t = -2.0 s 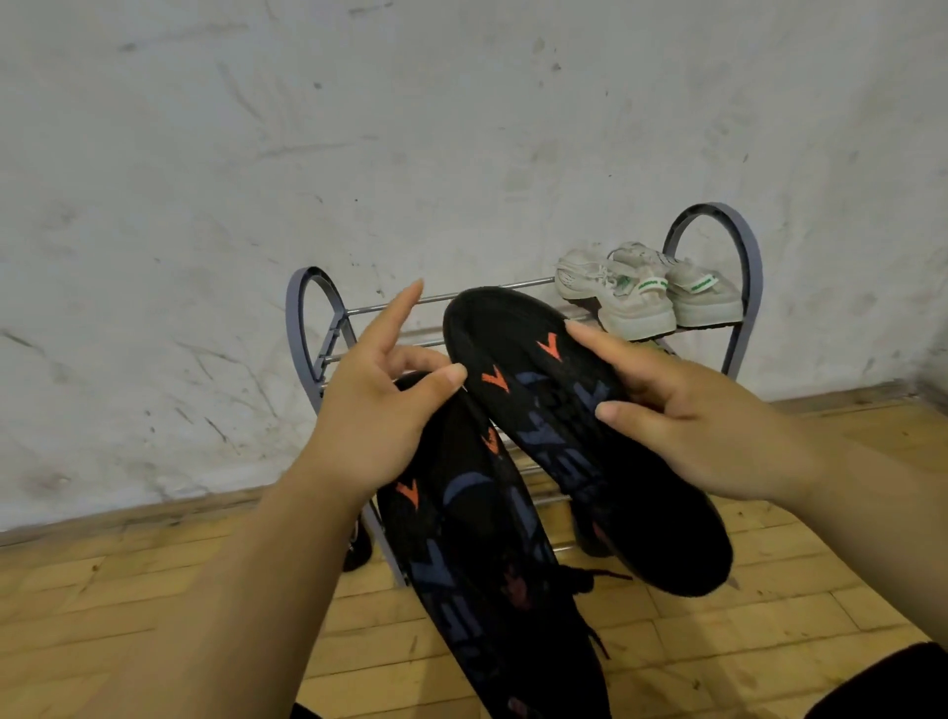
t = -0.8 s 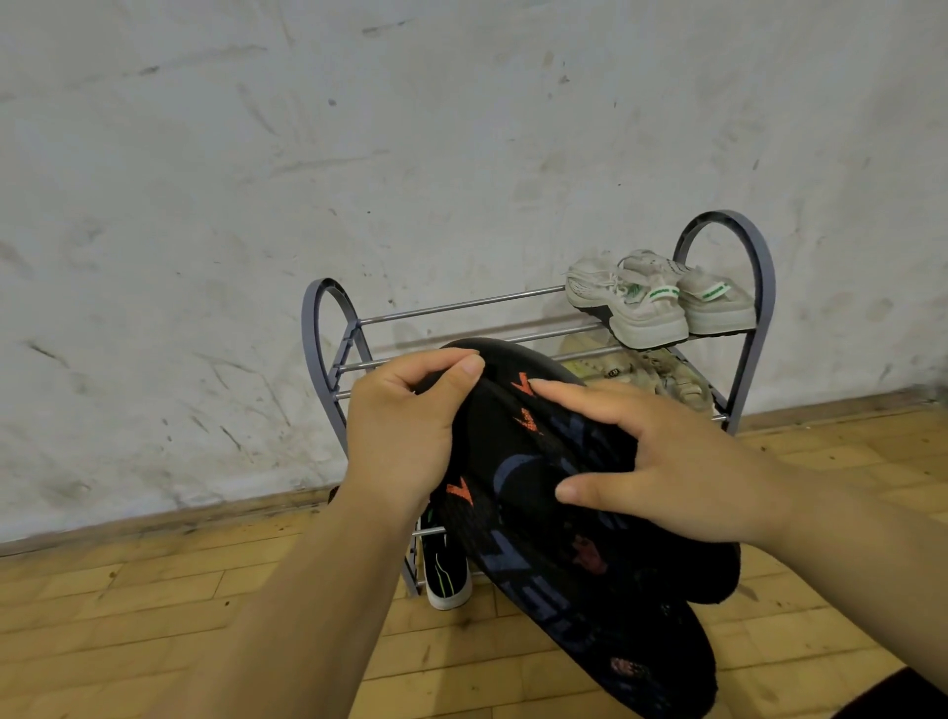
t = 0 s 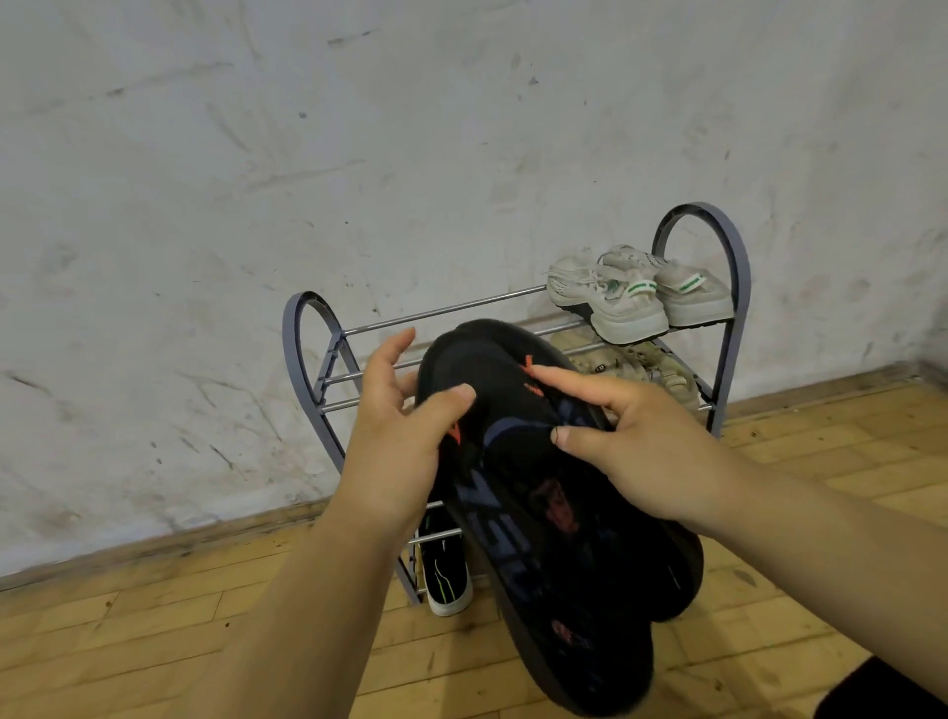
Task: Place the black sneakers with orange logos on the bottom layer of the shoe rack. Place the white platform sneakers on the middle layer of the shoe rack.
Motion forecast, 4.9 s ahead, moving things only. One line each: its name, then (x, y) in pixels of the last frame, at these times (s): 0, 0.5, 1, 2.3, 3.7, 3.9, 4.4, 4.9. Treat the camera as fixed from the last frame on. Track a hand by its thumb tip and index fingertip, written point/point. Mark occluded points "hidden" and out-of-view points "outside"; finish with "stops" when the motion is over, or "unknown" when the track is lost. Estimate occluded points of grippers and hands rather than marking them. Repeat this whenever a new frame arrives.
black sneaker with orange logos: (536, 519) (498, 447) (417, 613) (428, 501) (429, 490) stops
black sneaker with orange logos: (607, 460) (612, 439) (691, 584) (490, 477) (469, 476) stops
white platform sneaker: hidden hidden hidden (279, 657) outside (290, 714) (385, 594) (693, 501)
left hand: (462, 383)/(418, 323) (485, 434)/(455, 339) (436, 589)/(467, 511) (451, 539)/(427, 494) outside outside (391, 693)/(431, 613) (631, 565)/(668, 477)
right hand: (555, 429)/(527, 361) (580, 392)/(575, 320) (641, 553)/(595, 504) (475, 534)/(481, 469) (376, 718)/(370, 673) (367, 711)/(372, 652) (518, 630)/(484, 532) (786, 556)/(746, 465)

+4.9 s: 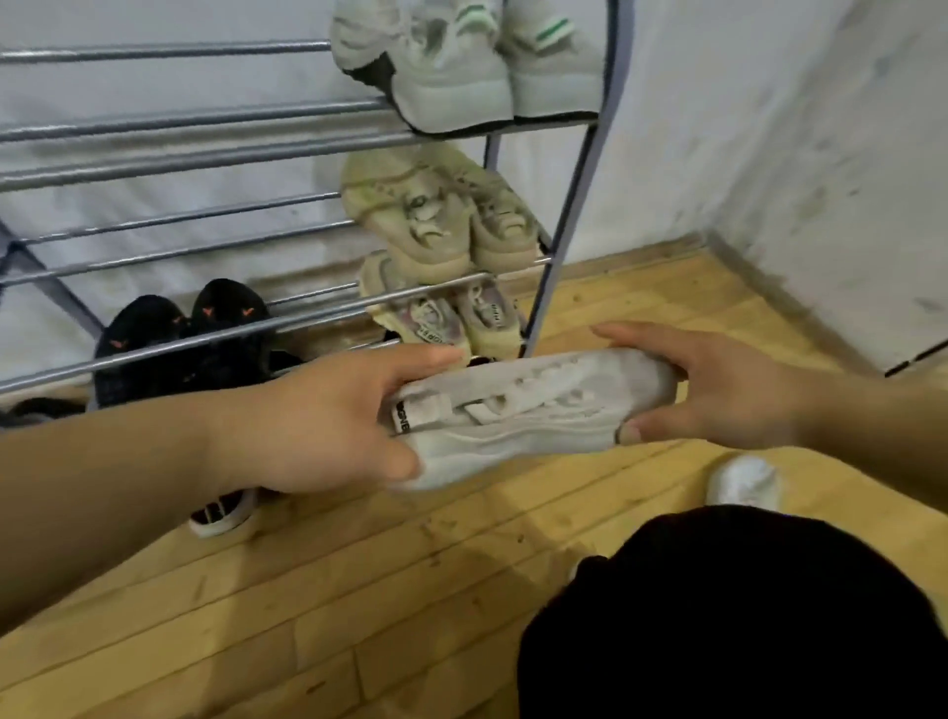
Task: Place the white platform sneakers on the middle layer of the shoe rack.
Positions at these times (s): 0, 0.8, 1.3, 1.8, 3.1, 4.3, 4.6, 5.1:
white platform sneaker: (526, 412) (680, 443) (698, 385) hidden outside outside outside outside
white platform sneaker: (744, 486) (728, 508) (717, 481) (749, 100) (255, 122) (3, 280) outside outside
left hand: (427, 482)/(489, 351) (578, 485)/(577, 418) (556, 417)/(563, 328) unknown
right hand: (625, 447)/(589, 328) (681, 536)/(735, 506) (734, 517)/(773, 465) (870, 283)/outside (310, 179)/(298, 88) (75, 312)/(99, 247) outside/(6, 277) (135, 355)/(170, 302)

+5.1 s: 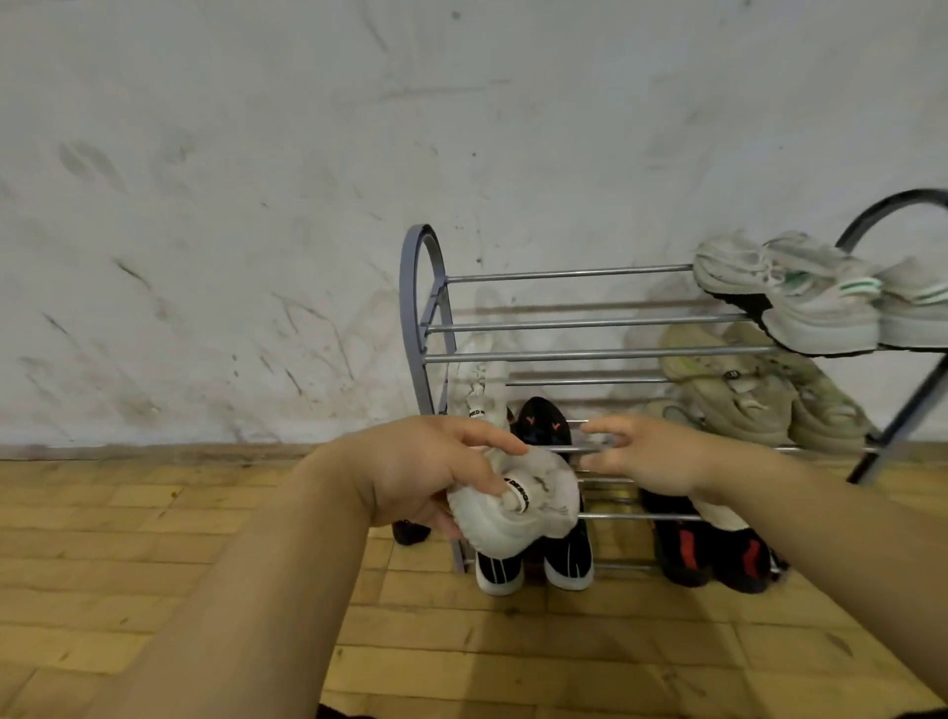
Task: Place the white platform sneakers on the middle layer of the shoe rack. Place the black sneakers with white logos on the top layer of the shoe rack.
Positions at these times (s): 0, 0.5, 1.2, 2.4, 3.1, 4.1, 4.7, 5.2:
white platform sneaker: (514, 501) (615, 449) (603, 444) (547, 394) (547, 409) stops
white platform sneaker: (478, 385) (478, 385) (478, 385) (477, 398) (479, 416) stops
black sneaker with white logos: hidden hidden hidden hidden outside (319, 628) (320, 644) (259, 657)
black sneaker with white logos: (410, 529) (410, 529) (410, 529) (410, 529) (410, 529) (390, 493) (413, 639) (376, 630)
left hand: (507, 494)/(534, 458) (597, 471)/(612, 416) (543, 465)/(513, 396) (514, 472)/(496, 419) (192, 690)/(161, 609) (342, 701)/(313, 639) (351, 709)/(312, 651) (298, 677)/(257, 632)
right hand: (575, 459)/(576, 426) (681, 461)/(679, 420) (628, 447)/(637, 390) (548, 459)/(555, 420) (331, 594)/(340, 547) (403, 560)/(405, 554) (399, 701)/(410, 626) (373, 646)/(356, 585)

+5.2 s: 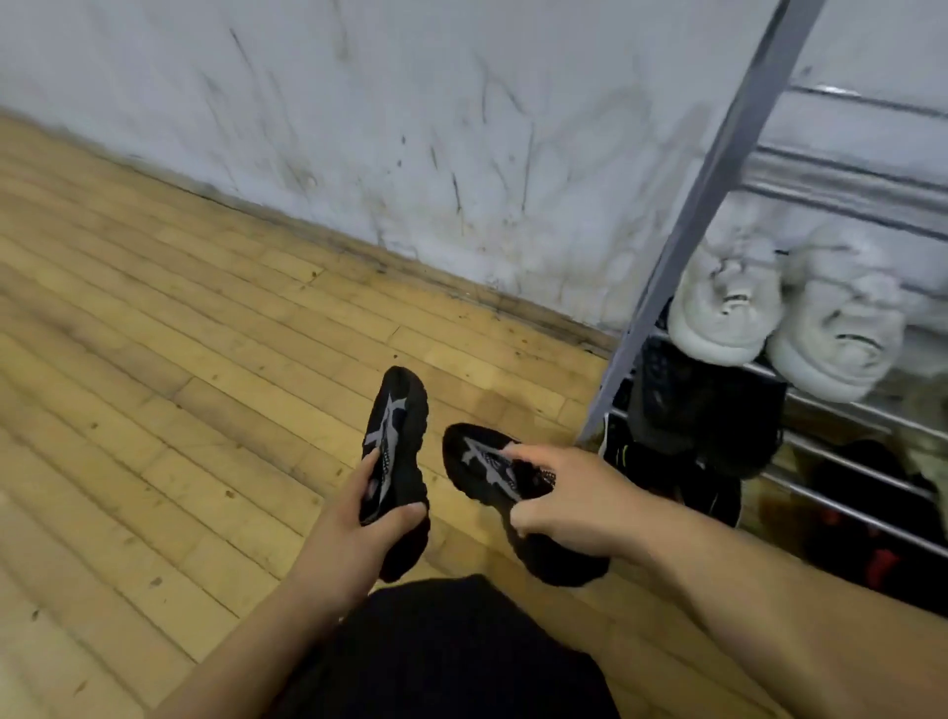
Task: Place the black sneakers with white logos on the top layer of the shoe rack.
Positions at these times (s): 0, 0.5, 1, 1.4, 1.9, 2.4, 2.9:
black sneaker with white logos: (394, 471) hidden outside outside outside outside outside
black sneaker with white logos: (518, 501) outside outside outside outside outside outside
left hand: (421, 504)/(388, 441) outside outside outside outside/(918, 0) (898, 200)/(836, 84) (863, 205)/(855, 70)

